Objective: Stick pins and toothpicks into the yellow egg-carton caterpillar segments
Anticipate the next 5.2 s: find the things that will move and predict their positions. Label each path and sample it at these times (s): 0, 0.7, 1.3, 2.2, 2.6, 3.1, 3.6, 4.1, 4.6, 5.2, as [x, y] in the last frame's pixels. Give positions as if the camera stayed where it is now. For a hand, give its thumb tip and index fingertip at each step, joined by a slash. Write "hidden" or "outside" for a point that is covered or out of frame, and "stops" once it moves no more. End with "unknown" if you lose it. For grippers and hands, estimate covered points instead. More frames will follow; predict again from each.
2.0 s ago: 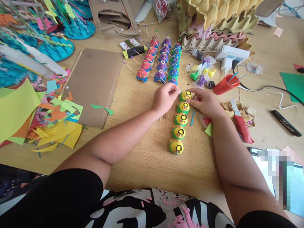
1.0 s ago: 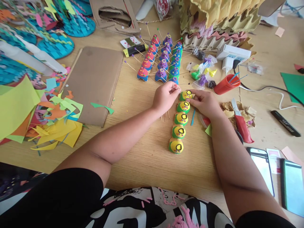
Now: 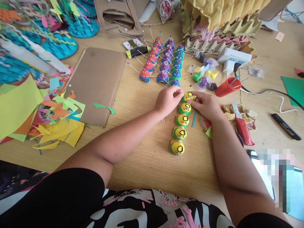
wooden toothpick: hidden hidden hidden hidden [174, 107] [185, 113] [188, 115] [192, 118] [191, 122] [191, 123]
left hand: [182, 94]/[183, 94] [177, 89]/[176, 86] [171, 99]/[172, 98] [172, 114]/[173, 115] [182, 102]/[179, 98] [186, 108]/[176, 104] [186, 109]/[175, 106] [189, 118]/[186, 112] [190, 124]/[193, 120] [189, 125]/[190, 124]
right hand: [186, 101]/[187, 94] [203, 96]/[204, 87] [220, 78]/[224, 76] [224, 91]/[221, 92] [207, 115]/[207, 111] [201, 121]/[196, 119] [196, 121]/[189, 120] [198, 121]/[192, 123] [193, 124]/[186, 124] [191, 125]/[186, 128]

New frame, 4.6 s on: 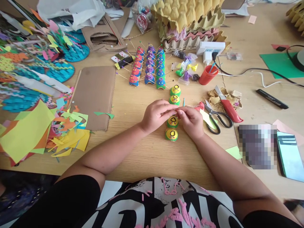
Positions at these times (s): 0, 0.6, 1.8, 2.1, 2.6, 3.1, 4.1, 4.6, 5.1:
right hand: [178, 110]/[174, 113] [176, 112]/[175, 116] [178, 108]/[178, 111] [178, 108]/[178, 110] [183, 106]/[178, 110] [185, 105]/[179, 104] [181, 108]/[176, 107] [180, 107]/[178, 107] [184, 105]/[179, 107]

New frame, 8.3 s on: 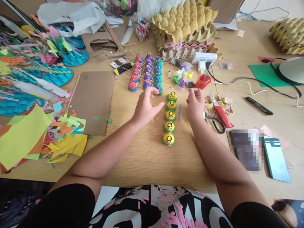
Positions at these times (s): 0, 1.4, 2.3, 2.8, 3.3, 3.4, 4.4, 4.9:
wooden toothpick: [193, 91] [186, 92] [185, 94] [184, 94] [184, 94] [184, 93] [182, 95] [181, 95]
left hand: [161, 103]/[159, 93] [174, 97]/[176, 95] [177, 92]/[177, 91] [176, 94]/[174, 95] [174, 96]/[174, 98] [172, 97]/[175, 98] [155, 101]/[154, 92] [162, 96]/[160, 96]
right hand: [191, 86]/[191, 93] [181, 92]/[183, 96] [181, 94]/[182, 98] [181, 95]/[182, 98] [180, 95]/[182, 99] [180, 96]/[182, 99] [179, 96]/[179, 99] [178, 96]/[178, 99]

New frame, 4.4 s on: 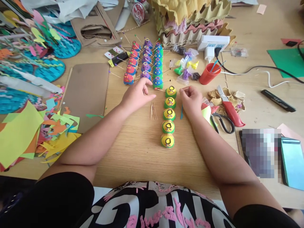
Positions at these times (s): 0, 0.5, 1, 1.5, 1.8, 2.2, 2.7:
yellow and green egg-carton caterpillar: [169, 115] [169, 115] [169, 115] [168, 117] [167, 119] stops
wooden toothpick: [185, 89] [183, 89] [183, 89] [182, 90] [181, 91] stops
left hand: [154, 97]/[153, 86] [161, 90]/[159, 90] [165, 97]/[164, 89] [166, 98]/[166, 89] [167, 100]/[166, 90] [166, 103]/[167, 93] [166, 103]/[168, 92]
right hand: [181, 90]/[181, 93] [180, 91]/[180, 94] [179, 91]/[180, 94] [178, 91]/[179, 95] [177, 93]/[178, 96] [176, 95]/[177, 97] [176, 95]/[177, 98]

